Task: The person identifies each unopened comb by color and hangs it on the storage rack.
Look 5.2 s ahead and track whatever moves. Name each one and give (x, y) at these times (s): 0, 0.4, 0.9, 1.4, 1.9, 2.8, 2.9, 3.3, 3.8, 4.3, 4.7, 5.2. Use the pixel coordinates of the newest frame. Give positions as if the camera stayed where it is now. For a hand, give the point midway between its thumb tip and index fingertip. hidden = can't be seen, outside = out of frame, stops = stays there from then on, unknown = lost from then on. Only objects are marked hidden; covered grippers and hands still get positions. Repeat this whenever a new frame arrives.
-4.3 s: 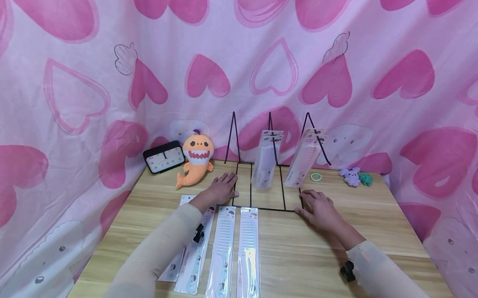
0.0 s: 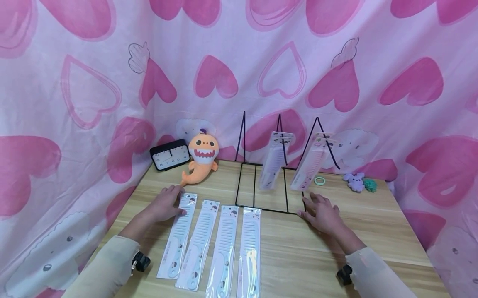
packaged light blue comb: (178, 235) (178, 234) (177, 233) (181, 224) (186, 208) (221, 196) (222, 195) (226, 192) (229, 187) (234, 173) (238, 166) (240, 159)
left hand: (185, 204) (186, 201) (186, 198) (188, 187) (196, 176) (222, 167) (224, 166) (226, 165) (229, 160) (233, 150) (235, 141) (236, 134)

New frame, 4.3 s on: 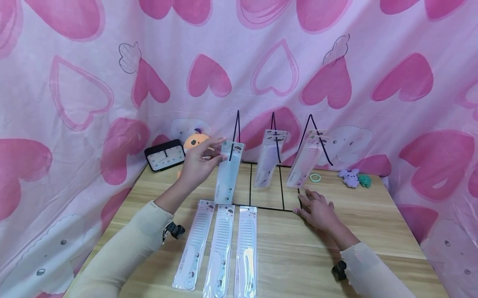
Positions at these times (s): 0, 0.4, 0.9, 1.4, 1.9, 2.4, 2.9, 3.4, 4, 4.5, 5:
packaged light blue comb: (229, 172) (232, 165) (235, 158) (235, 154) (234, 152) (236, 150) (232, 149) stops
left hand: (227, 149) (228, 140) (230, 133) (230, 130) (230, 130) (228, 129) (221, 144) (212, 185) (202, 208) stops

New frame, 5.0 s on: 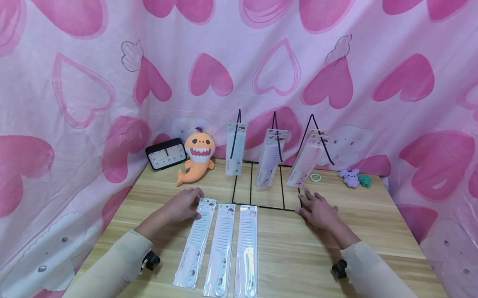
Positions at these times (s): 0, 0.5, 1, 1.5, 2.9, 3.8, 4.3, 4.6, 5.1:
packaged light blue comb: (196, 242) (196, 241) (197, 236) (203, 221) (225, 193) (231, 179) (235, 167) (234, 163) (235, 159)
left hand: (202, 209) (202, 205) (204, 199) (207, 186) (219, 166) (225, 154) (227, 143) (227, 139) (228, 135)

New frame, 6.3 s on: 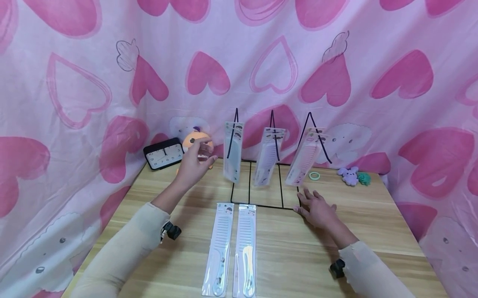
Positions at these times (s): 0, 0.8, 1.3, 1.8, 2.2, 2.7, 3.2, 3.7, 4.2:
packaged light blue comb: (220, 248) (220, 248) (220, 248) (220, 248) (219, 248) (220, 247) (221, 242) (224, 230) (225, 216)
left hand: (214, 148) (214, 194) (220, 208) (222, 212) (221, 212) (222, 206) (226, 201) (227, 190) (225, 178)

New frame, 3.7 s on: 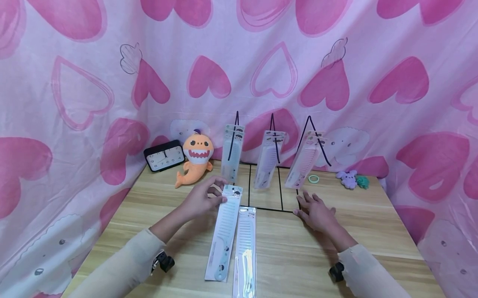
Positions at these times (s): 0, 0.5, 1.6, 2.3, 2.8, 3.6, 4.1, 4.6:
packaged light blue comb: (225, 232) (226, 217) (229, 196) (231, 171) (232, 167) stops
left hand: (228, 192) (226, 180) (223, 162) (225, 149) (225, 145) (225, 143) (221, 145) (216, 160)

